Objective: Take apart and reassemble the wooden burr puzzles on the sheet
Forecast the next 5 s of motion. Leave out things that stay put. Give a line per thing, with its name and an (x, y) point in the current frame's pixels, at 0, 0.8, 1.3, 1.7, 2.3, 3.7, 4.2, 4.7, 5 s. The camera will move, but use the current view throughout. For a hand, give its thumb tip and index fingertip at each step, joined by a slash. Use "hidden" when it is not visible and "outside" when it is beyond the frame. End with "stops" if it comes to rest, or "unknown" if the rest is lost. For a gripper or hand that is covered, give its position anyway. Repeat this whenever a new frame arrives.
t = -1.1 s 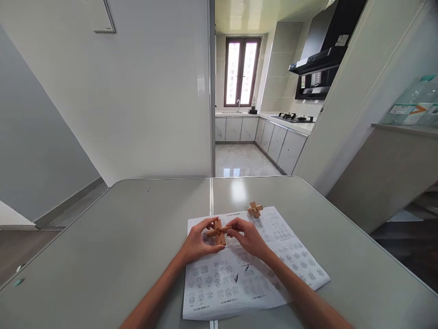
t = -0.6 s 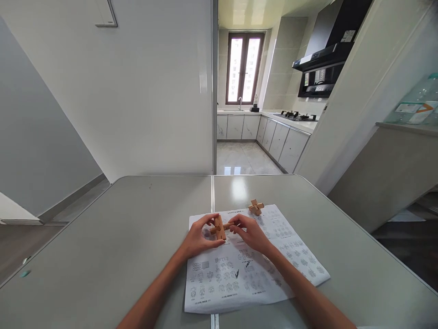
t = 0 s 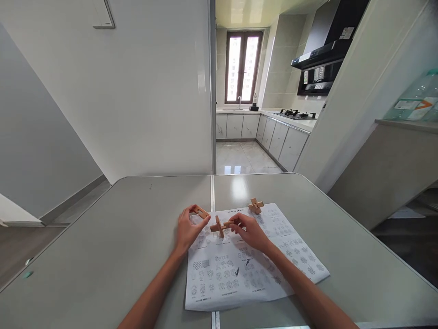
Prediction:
flat brown wooden piece with side notch: (201, 213) (194, 212) (194, 212) (193, 215) (193, 217) (198, 221) (199, 222) (202, 224) (193, 220)
flat brown wooden piece with closed slot: (220, 227) (220, 223) (217, 226) (201, 216) (197, 217) (195, 223) (195, 224) (190, 224) (187, 225)
flat brown wooden key piece: (224, 226) (224, 223) (227, 225) (231, 216) (213, 210) (202, 217) (204, 219) (205, 222) (199, 216)
light wooden notched block 1: (256, 207) (256, 207) (256, 207) (256, 207) (256, 207) (256, 207) (255, 207) (255, 208) (236, 214)
left hand: (208, 216)/(198, 205) (224, 238)/(216, 207) (223, 240)/(218, 211) (211, 224)/(201, 203) (206, 223)/(193, 208) (208, 225)/(198, 209) (208, 228)/(199, 209) (210, 226)/(208, 212) (216, 228)/(215, 217)
right hand: (231, 224)/(230, 225) (231, 222)/(231, 224) (234, 222)/(233, 224) (238, 214)/(239, 217) (218, 207)/(220, 210) (208, 217)/(204, 217) (248, 206)/(247, 197) (253, 210)/(254, 202) (237, 221)/(238, 206)

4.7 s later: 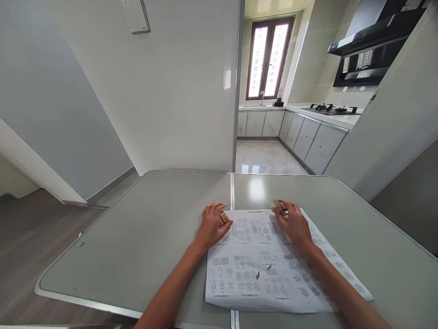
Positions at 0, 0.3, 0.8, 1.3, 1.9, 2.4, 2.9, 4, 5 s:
flat brown wooden piece with side notch: (223, 218) (215, 213) stops
flat brown wooden key piece: (226, 217) (221, 209) stops
light wooden notched block 1: (279, 207) (260, 212) (249, 224) (242, 221) (242, 223) (242, 226) (241, 226) (242, 221) (247, 222)
left hand: (230, 222)/(229, 207) (237, 224)/(236, 213) (250, 241)/(245, 217) (246, 234)/(242, 215) (245, 233)/(243, 214) (247, 238)/(245, 217) (247, 236)/(245, 216) (241, 222)/(247, 219) (241, 224)/(245, 214)
right hand: (276, 210)/(278, 202) (259, 219)/(261, 204) (250, 231)/(249, 215) (251, 230)/(248, 214) (249, 228)/(246, 227) (250, 230)/(246, 227) (249, 229)/(245, 226) (250, 227)/(247, 228) (249, 229)/(243, 235)

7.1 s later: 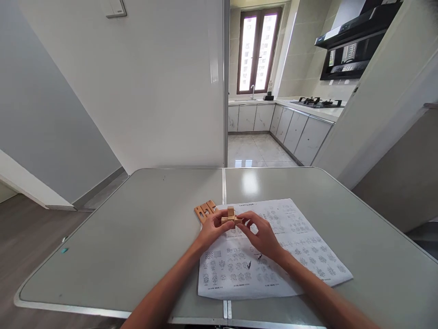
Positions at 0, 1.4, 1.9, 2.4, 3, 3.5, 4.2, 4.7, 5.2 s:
light wooden notched block 1: (233, 219) (243, 225) (242, 234) (242, 234) (242, 234) (242, 234) (242, 234) (239, 230) (234, 228)
light wooden notched block 2: (231, 213) (231, 221) (235, 224) (234, 216) (240, 221) (249, 214) (247, 232) (245, 229) (239, 226)
light wooden notched block 3: hidden (225, 223) (227, 225) (231, 225) (236, 227) (232, 223) (232, 230) (233, 232) (229, 230)
left hand: (234, 222)/(237, 214) (225, 208)/(230, 215) (230, 214)/(234, 217) (234, 219)/(239, 216) (238, 225)/(244, 221) (238, 226)/(241, 222) (235, 227)/(236, 224) (245, 239)/(237, 216) (243, 239)/(236, 218)
right hand: (240, 225)/(238, 220) (242, 217)/(246, 227) (242, 218)/(240, 220) (240, 221)/(241, 227) (245, 212)/(245, 222) (254, 205)/(255, 216) (245, 215)/(250, 227) (246, 213)/(245, 221) (243, 215)/(243, 222)

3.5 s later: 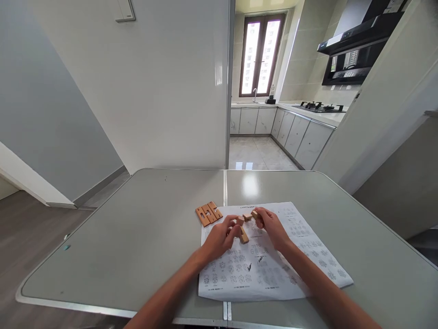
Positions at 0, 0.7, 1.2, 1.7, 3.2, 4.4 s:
light wooden notched block 1: (244, 236) (244, 236) (240, 232) (235, 230) (210, 213) (210, 213)
light wooden notched block 2: (250, 216) (248, 234) (246, 231) (240, 228) (215, 210) (215, 210)
light wooden notched block 3: (233, 225) (233, 231) (234, 233) (230, 231) (205, 215) (205, 215)
left hand: (239, 227)/(242, 223) (236, 228)/(236, 225) (246, 241)/(238, 218) (244, 240)/(237, 219) (191, 209)/(185, 210) (198, 206)/(197, 208)
right hand: (256, 207)/(256, 218) (246, 216)/(250, 229) (247, 215)/(246, 223) (244, 217)/(244, 224) (243, 222)/(243, 230) (242, 223)/(242, 231)

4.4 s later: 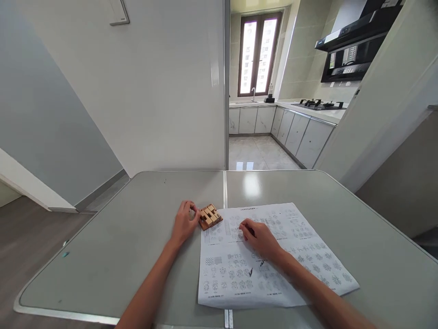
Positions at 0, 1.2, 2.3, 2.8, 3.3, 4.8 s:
light wooden notched block 1: (210, 216) (211, 220) (210, 240) stops
light wooden notched block 2: (215, 213) (216, 216) (217, 232) stops
light wooden notched block 3: (205, 218) (205, 224) (205, 248) stops
left hand: (197, 209)/(196, 211) (216, 224)/(214, 217) (218, 219)/(214, 203) (220, 223)/(214, 206) (218, 221)/(211, 203) (216, 219)/(211, 204)

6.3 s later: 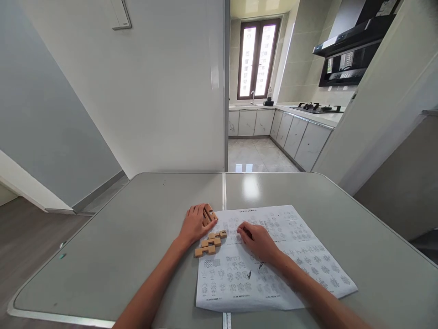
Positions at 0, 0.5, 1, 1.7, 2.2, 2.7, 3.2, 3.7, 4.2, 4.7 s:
flat brown wooden piece with side notch: (209, 216) (210, 216) (212, 211) (262, 235) (252, 238) (248, 235) (247, 239) stops
flat brown wooden piece with closed slot: (205, 219) (206, 216) (208, 212) hidden hidden hidden (238, 232) (233, 218) (238, 220) (243, 222)
flat brown wooden key piece: (213, 215) (215, 214) (217, 209) (267, 234) (260, 237) (258, 234) (257, 225) (251, 217) (250, 226) (253, 229)
left hand: (216, 220)/(210, 205) (216, 221)/(214, 205) (218, 216)/(213, 200) (270, 248)/(266, 217) (261, 254)/(262, 221) (256, 258)/(253, 218) (246, 254)/(246, 218) (241, 233)/(230, 203) (246, 235)/(235, 205) (249, 240)/(241, 208)
right hand: (241, 229)/(240, 236) (241, 229)/(240, 236) (241, 229)/(240, 235) (265, 204)/(263, 209) (259, 208)/(258, 215) (259, 219)/(258, 220) (261, 231)/(256, 224) (251, 218)/(253, 227) (250, 221)/(252, 232) (252, 225)/(257, 235)

